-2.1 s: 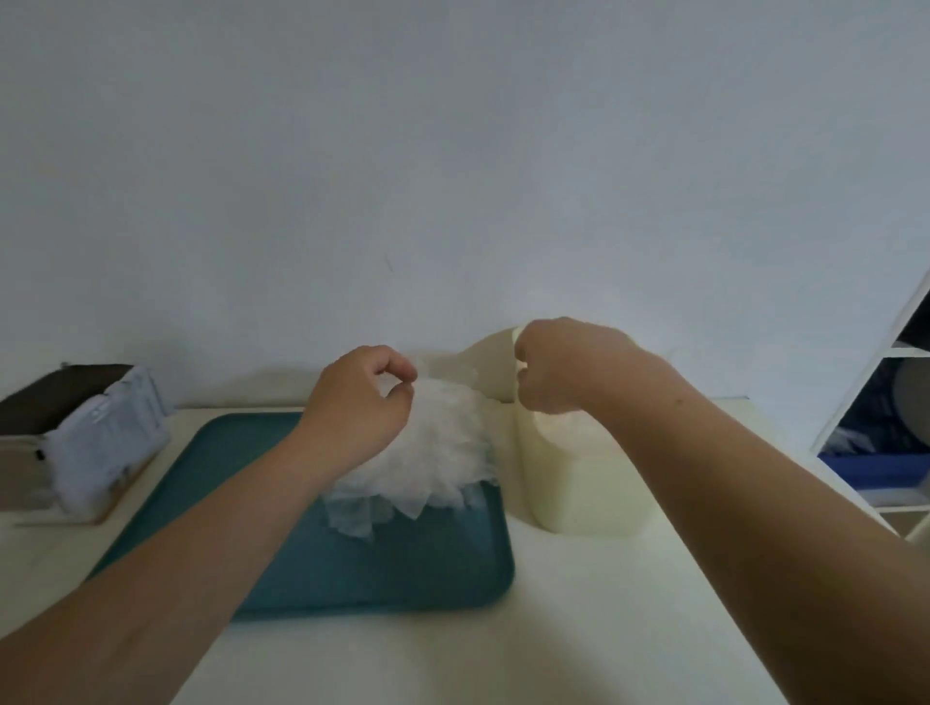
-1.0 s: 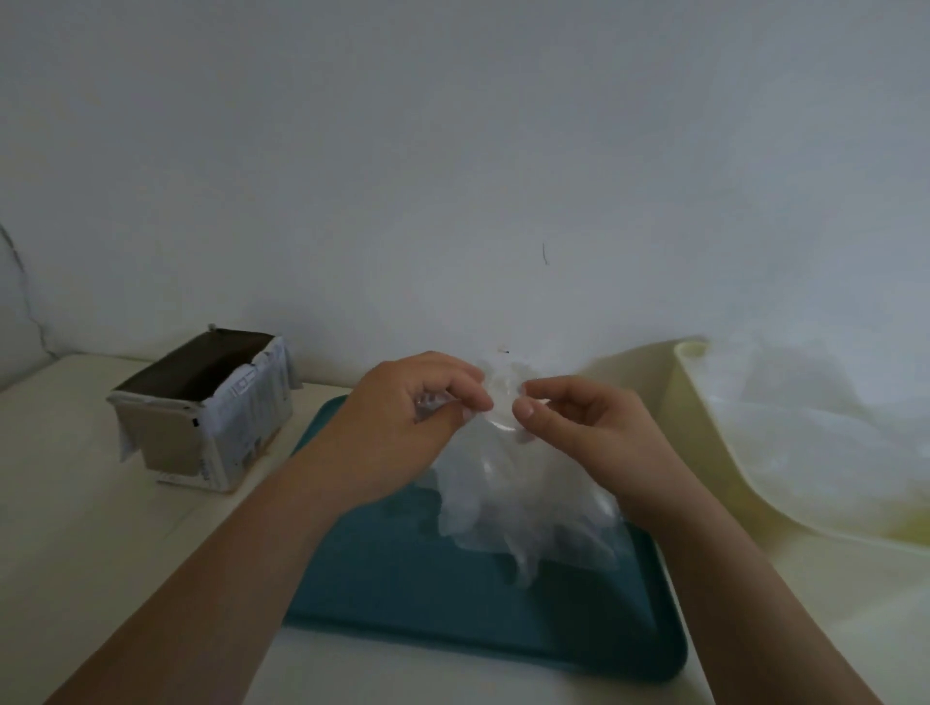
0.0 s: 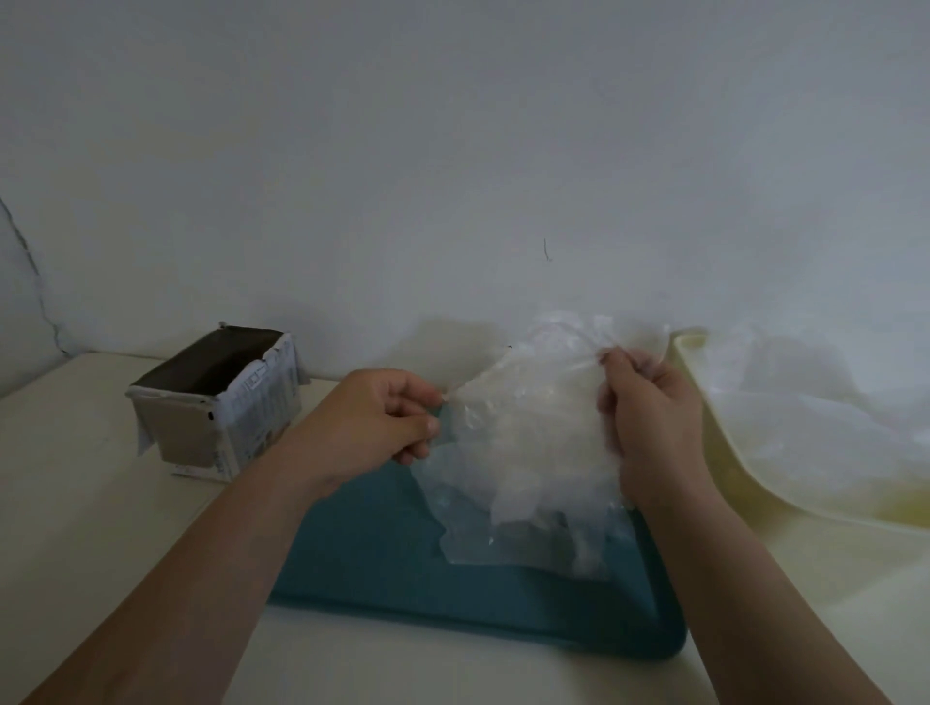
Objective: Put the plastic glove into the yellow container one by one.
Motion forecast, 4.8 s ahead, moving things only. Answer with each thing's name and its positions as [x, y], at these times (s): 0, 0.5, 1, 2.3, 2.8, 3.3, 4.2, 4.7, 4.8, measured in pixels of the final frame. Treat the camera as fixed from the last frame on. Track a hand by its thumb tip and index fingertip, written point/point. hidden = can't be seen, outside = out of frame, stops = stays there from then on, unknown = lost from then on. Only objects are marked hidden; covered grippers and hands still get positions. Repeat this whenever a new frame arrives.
clear plastic glove: [530, 429] [567, 536] [573, 498] [700, 438] [789, 414] hidden hidden hidden hidden
clear plastic glove: hidden [475, 482] [456, 467] [460, 416] [626, 323] [807, 390] [756, 424] hidden hidden
clear plastic glove: hidden hidden hidden hidden [523, 569] [523, 569] [523, 569] [481, 515] [470, 511]
left hand: [427, 424]/[434, 408] [440, 467]/[447, 464] [446, 401]/[448, 390] [448, 315]/[448, 313] [603, 203]/[633, 204] [760, 347]/[769, 327] [668, 376]/[663, 346] [459, 458]/[432, 455] [457, 487]/[401, 491]
right hand: [609, 358]/[600, 379] [538, 445]/[534, 464] [516, 436]/[504, 426] [679, 316]/[679, 363] [783, 342]/[802, 366] [866, 329]/[867, 288] [705, 458]/[689, 429] [535, 437]/[510, 441] [512, 457]/[488, 452]

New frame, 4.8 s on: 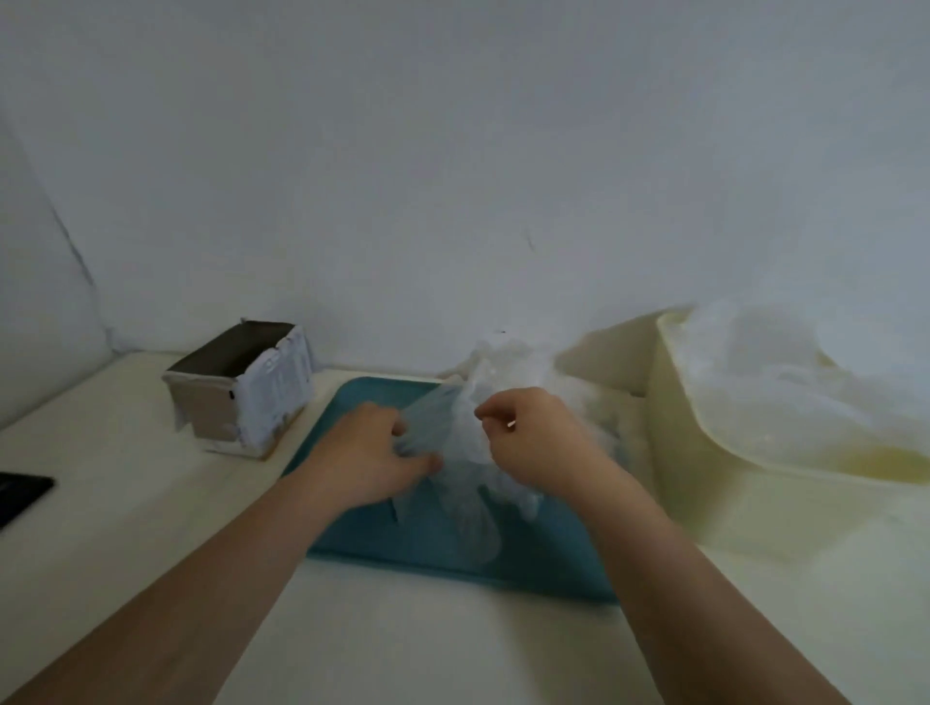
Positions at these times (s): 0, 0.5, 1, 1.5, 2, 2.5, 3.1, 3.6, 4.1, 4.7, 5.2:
clear plastic glove: [453, 472] [457, 483] [444, 450] [419, 397] [522, 425] [555, 489] [506, 429] [523, 427] [523, 403] [617, 363] [770, 371]
clear plastic glove: hidden hidden hidden hidden hidden [498, 416] [441, 425] [425, 397] [434, 378] [489, 378] [617, 280]
left hand: [447, 455]/[399, 460] [442, 418]/[417, 401] [429, 399]/[419, 400] [396, 325]/[403, 328] [432, 338]/[467, 367] [482, 427]/[486, 420] [465, 383]/[456, 371] [424, 347]/[407, 302] [443, 357]/[446, 357] [499, 340]/[502, 325] [601, 216]/[628, 209]
right hand: [496, 427]/[476, 424] [478, 434]/[490, 425] [484, 396]/[479, 417] [541, 336]/[544, 321] [529, 365]/[522, 376] [523, 425]/[549, 449] [487, 410]/[476, 403] [510, 395]/[535, 410] [514, 363]/[509, 369] [633, 286]/[620, 319] [772, 326]/[784, 357]

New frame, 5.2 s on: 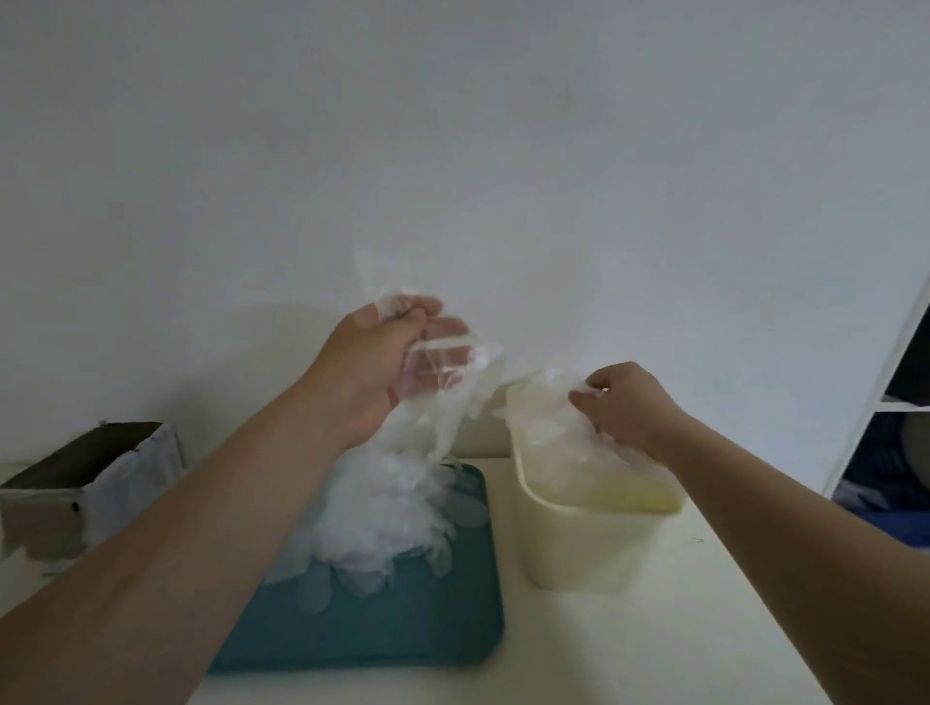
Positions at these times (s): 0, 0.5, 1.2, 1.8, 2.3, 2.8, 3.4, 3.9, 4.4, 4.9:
clear plastic glove: [429, 371] [579, 424] [557, 433] [564, 478] hidden hidden hidden hidden hidden hidden
clear plastic glove: hidden hidden hidden hidden hidden [309, 523] [306, 504] [338, 531] [402, 516] [405, 557]
left hand: [421, 319]/[440, 313] [554, 418]/[556, 404] [499, 397]/[499, 376] [464, 421]/[470, 403] [342, 528]/[338, 522] [297, 481]/[310, 466] [277, 465]/[268, 472] [300, 466]/[302, 458] [283, 501]/[283, 498] [303, 490]/[305, 492]
right hand: [579, 391]/[592, 415] [617, 373]/[614, 368] [514, 477]/[526, 424] [521, 456]/[519, 419] [366, 494]/[363, 481] [386, 454]/[382, 442] [346, 495]/[361, 459] [323, 461]/[329, 455] [366, 441]/[381, 463] [361, 490]/[379, 508]

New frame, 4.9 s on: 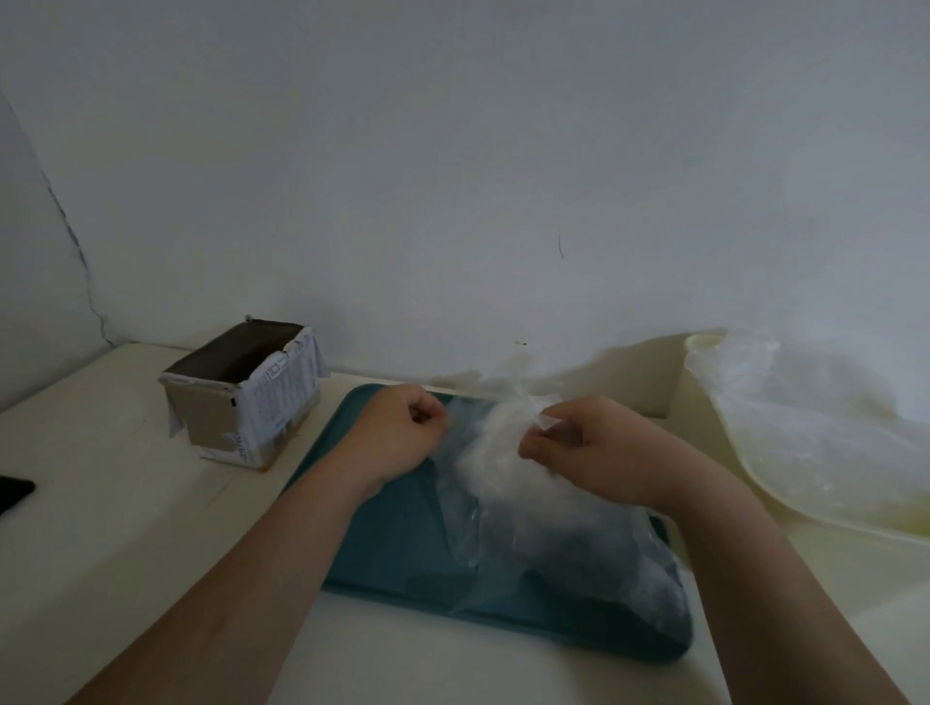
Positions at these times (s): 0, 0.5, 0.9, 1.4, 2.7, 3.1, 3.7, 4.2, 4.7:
clear plastic glove: [574, 523] [563, 538] [546, 492] [547, 481] [787, 410] [832, 458] hidden hidden hidden
clear plastic glove: [468, 465] [461, 468] [432, 431] [453, 443] [652, 323] [808, 379] [801, 436] [765, 428] hidden
left hand: [441, 421]/[445, 424] [444, 439]/[431, 444] [436, 359]/[424, 349] [452, 358]/[455, 345] [689, 209]/[708, 227] [828, 313]/[840, 318] [739, 350]/[759, 335] [672, 380]/[686, 370] [519, 483]/[516, 453]
right hand: [523, 436]/[540, 460] [511, 445]/[522, 467] [515, 398]/[503, 405] [541, 369]/[536, 398] [842, 338]/[849, 369] [833, 363]/[819, 359] [760, 396]/[749, 356] [717, 462]/[723, 443] [577, 446]/[535, 408]

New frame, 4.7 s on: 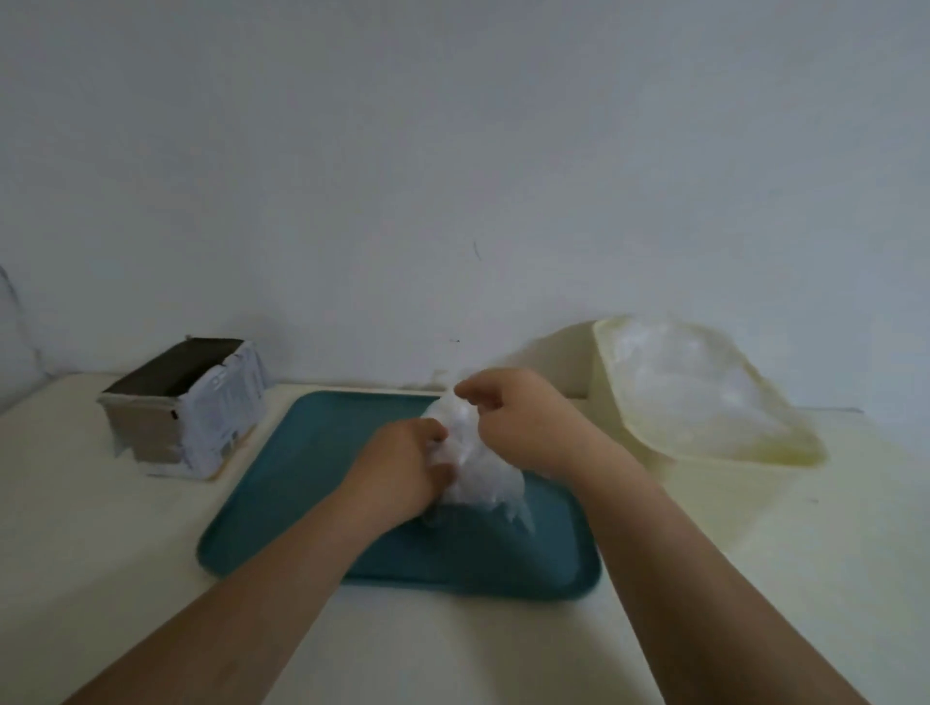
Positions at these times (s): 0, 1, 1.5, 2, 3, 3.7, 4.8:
clear plastic glove: [472, 458] [423, 453] [443, 441] [408, 446] [455, 425] [480, 519] [472, 475]
clear plastic glove: hidden hidden hidden hidden hidden [409, 429] [411, 406]
left hand: [453, 464]/[451, 439] [409, 375]/[422, 369] [411, 374]/[400, 362] [346, 343]/[342, 356] [388, 396]/[387, 399] [381, 401]/[381, 414] [404, 392]/[387, 387]
right hand: [491, 421]/[456, 393] [439, 381]/[437, 403] [464, 364]/[457, 373] [511, 364]/[503, 369] [502, 343]/[509, 381] [446, 437]/[455, 461] [439, 400]/[441, 403]

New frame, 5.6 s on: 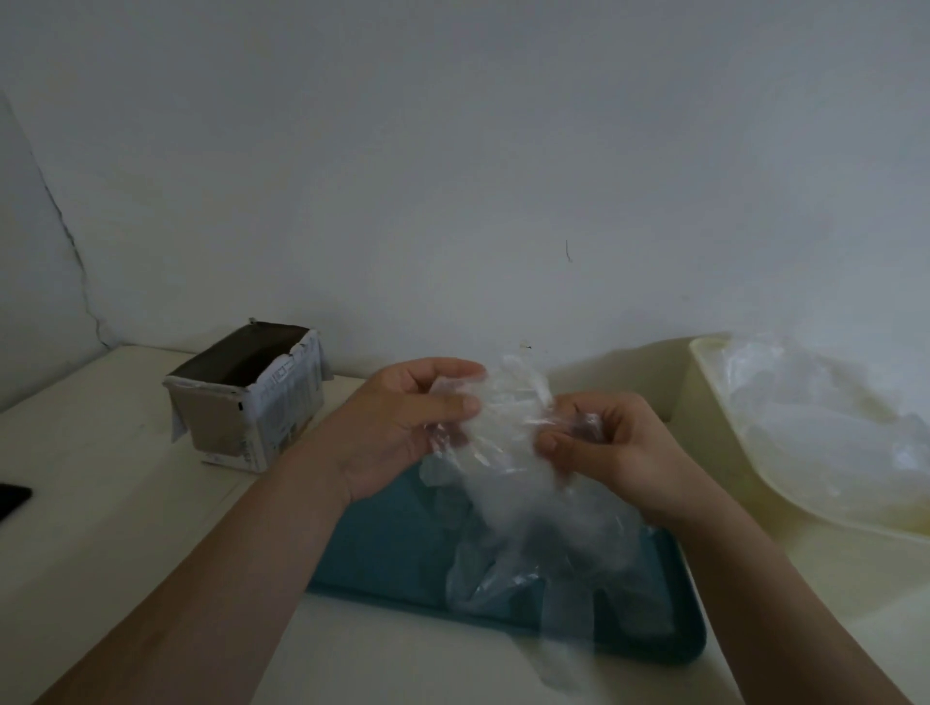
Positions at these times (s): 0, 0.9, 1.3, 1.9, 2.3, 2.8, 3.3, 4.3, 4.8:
clear plastic glove: [567, 531] [568, 498] [622, 486] [798, 412] [777, 434] hidden hidden hidden hidden
clear plastic glove: [487, 436] [444, 390] [484, 434] [627, 310] [828, 306] [823, 423] [751, 422] hidden hidden
clear plastic glove: hidden hidden hidden hidden hidden hidden hidden [503, 465] [497, 419]
left hand: [475, 410]/[485, 378] [445, 352]/[459, 351] [488, 375]/[503, 381] [616, 243]/[639, 247] [803, 254]/[822, 259] [778, 366]/[795, 361] [682, 355]/[692, 332] [473, 453]/[467, 441] [464, 362]/[462, 368]
right hand: [541, 432]/[556, 457] [536, 405]/[542, 415] [598, 369]/[596, 386] [814, 326]/[837, 358] [759, 370]/[777, 358] [853, 359]/[809, 349] [709, 451]/[704, 434] [521, 460]/[535, 459] [523, 414]/[546, 353]

